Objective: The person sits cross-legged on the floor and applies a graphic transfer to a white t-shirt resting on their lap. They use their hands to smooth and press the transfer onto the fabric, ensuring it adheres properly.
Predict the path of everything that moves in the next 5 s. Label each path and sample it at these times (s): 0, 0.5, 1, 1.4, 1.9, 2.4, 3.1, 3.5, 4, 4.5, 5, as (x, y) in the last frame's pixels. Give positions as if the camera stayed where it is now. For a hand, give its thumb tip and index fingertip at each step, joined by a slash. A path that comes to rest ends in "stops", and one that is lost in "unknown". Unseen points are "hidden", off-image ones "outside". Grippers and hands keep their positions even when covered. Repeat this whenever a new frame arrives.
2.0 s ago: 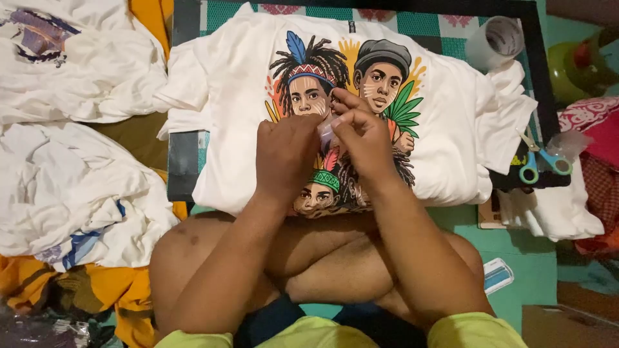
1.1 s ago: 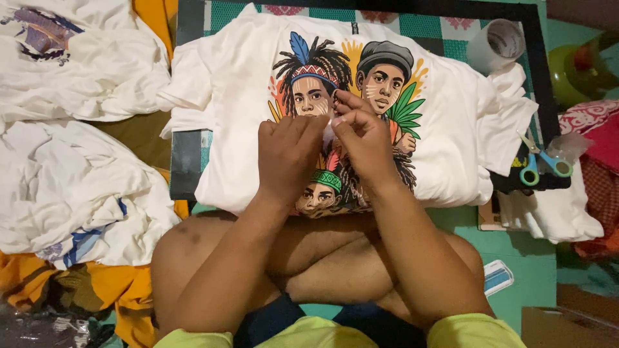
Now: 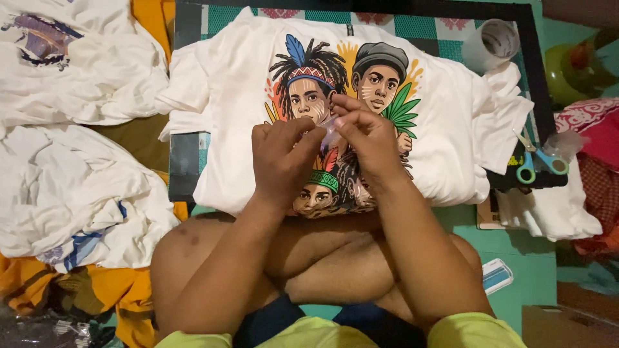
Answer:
piece of clear adhesive tape: (329, 127) (332, 127) (332, 124) (329, 124) (321, 124) (321, 124) (325, 125) (329, 122) (326, 140) (322, 142) (316, 147)
left hand: (322, 128)/(325, 129) (331, 139)/(323, 126) (327, 138)/(329, 137) (324, 134)/(318, 127) (316, 131)/(317, 121) (317, 132)/(318, 124) (328, 140)/(325, 132) (333, 140)/(314, 92) (335, 149)/(339, 125) (331, 148)/(327, 124) (340, 161)/(326, 106)
right hand: (334, 121)/(334, 127) (349, 115)/(344, 124) (348, 115)/(338, 131) (346, 126)/(333, 123) (330, 145)/(330, 126) (326, 145)/(323, 125) (334, 136)/(331, 131) (344, 125)/(338, 119) (341, 145)/(332, 134) (343, 149)/(329, 138) (350, 153)/(326, 142)

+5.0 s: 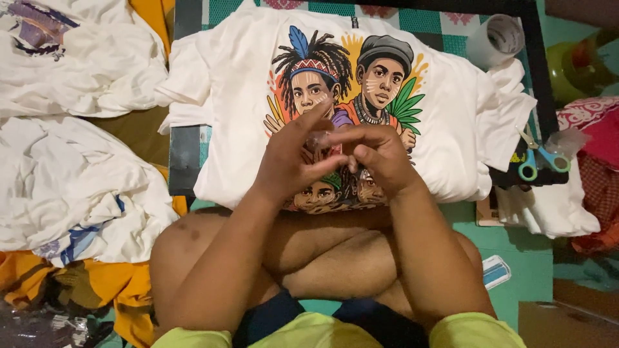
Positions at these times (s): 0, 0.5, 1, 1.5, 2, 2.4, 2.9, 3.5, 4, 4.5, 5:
piece of clear adhesive tape: (320, 141) (322, 143) (321, 145) (319, 143) (315, 140) (322, 133) (320, 122) (323, 118) (325, 122) (310, 137) (307, 141)
left hand: (344, 156)/(331, 100) (340, 150)/(338, 128) (342, 155)/(343, 122) (341, 157)/(335, 117) (337, 150)/(325, 95) (341, 156)/(319, 86) (342, 148)/(335, 133) (333, 140)/(327, 125) (347, 153)/(341, 137) (324, 147)/(317, 112) (330, 149)/(327, 104)
right hand: (355, 148)/(330, 136) (362, 149)/(333, 140) (346, 158)/(324, 144) (346, 156)/(316, 132) (353, 153)/(320, 134) (382, 149)/(330, 122) (387, 138)/(332, 115) (395, 134)/(331, 112) (399, 134)/(333, 115) (373, 140)/(316, 132) (357, 148)/(319, 139)

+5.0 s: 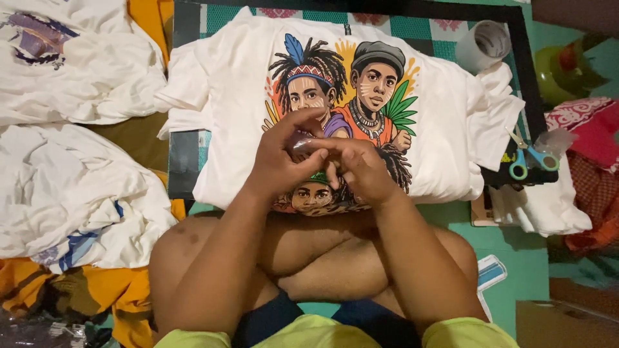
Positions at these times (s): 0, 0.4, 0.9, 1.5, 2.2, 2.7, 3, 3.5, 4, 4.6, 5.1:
piece of clear adhesive tape: (303, 144) (321, 111) (322, 64) (321, 84) (327, 79) (339, 65) (340, 59) (377, 50) (397, 17) (396, 29) (341, 30)
left hand: (325, 151)/(322, 107) (280, 103)/(275, 63) (299, 89)/(286, 55) (284, 84)/(276, 49) (283, 86)/(276, 49) (285, 87)/(277, 48) (286, 88)/(277, 48) (284, 88)/(275, 47) (284, 87)/(276, 47) (280, 93)/(264, 65) (273, 56)/(273, 32)
right hand: (351, 150)/(315, 142) (362, 142)/(327, 112) (296, 118)/(316, 64) (301, 117)/(316, 73) (301, 118)/(315, 74) (308, 108)/(336, 55) (308, 113)/(342, 52) (325, 92)/(376, 46) (369, 62)/(391, 8) (361, 71)/(391, 26) (326, 83)/(340, 21)

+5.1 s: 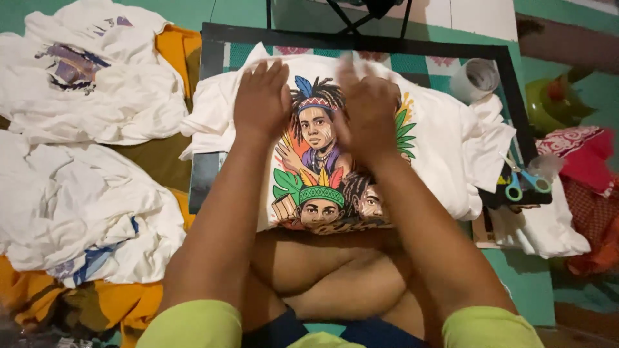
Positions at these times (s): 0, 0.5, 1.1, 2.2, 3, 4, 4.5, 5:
piece of clear adhesive tape: (348, 66) (309, 56) (308, 63) (291, 88) (317, 91) (339, 74) (333, 94) (348, 83)
left hand: (287, 86)/(287, 65) (283, 85)/(279, 60) (270, 84)/(266, 60) (275, 86)/(281, 61) (274, 87)/(284, 66) (278, 93)/(283, 67) stops
right hand: (334, 110)/(348, 58) (291, 109)/(305, 53) (286, 112)/(299, 61) (288, 129)/(285, 90) (301, 118)/(307, 84) (316, 102)/(335, 63) (315, 130)/(324, 96) (325, 120)/(336, 82)

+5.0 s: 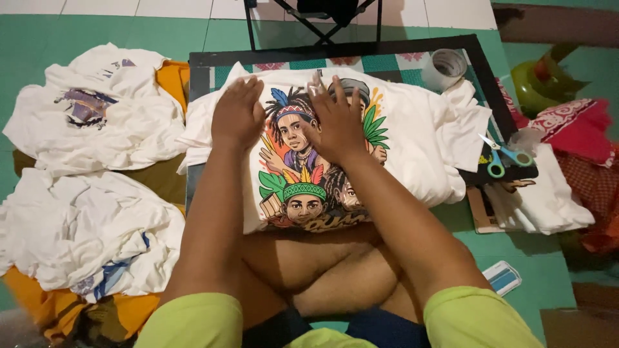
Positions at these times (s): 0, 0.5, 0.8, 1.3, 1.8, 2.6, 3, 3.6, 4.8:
piece of clear adhesive tape: (316, 85) (341, 71) (339, 68) (320, 87) (335, 68) (345, 65) (329, 67) (329, 83) (357, 64)
left hand: (258, 103)/(260, 83) (262, 99)/(261, 84) (320, 109)/(310, 101) (315, 114)/(300, 75) (307, 104)/(312, 100) (316, 110)/(296, 77) (311, 107)/(297, 78) (299, 104)/(297, 80) (300, 103)/(298, 80)
right hand: (299, 121)/(306, 86) (319, 103)/(337, 68) (326, 103)/(335, 67) (309, 110)/(311, 89) (311, 104)/(327, 68) (328, 99)/(338, 65) (318, 110)/(324, 66) (312, 120)/(322, 80) (331, 106)/(353, 66)

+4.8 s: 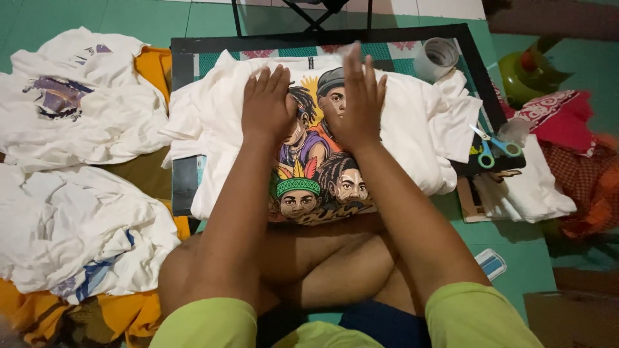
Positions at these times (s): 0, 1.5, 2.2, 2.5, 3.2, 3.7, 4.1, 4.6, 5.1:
piece of clear adhesive tape: (350, 54) (343, 68) (367, 67) (356, 62) (336, 80) (346, 62) (348, 68) (354, 79) (356, 80)
right hand: (323, 97)/(346, 56) (319, 98)/(335, 69) (338, 90)/(364, 60) (332, 91)/(347, 58) (316, 104)/(327, 78) (324, 97)/(336, 63) (326, 96)/(338, 70) (337, 95)/(345, 73) (337, 93)/(346, 75)

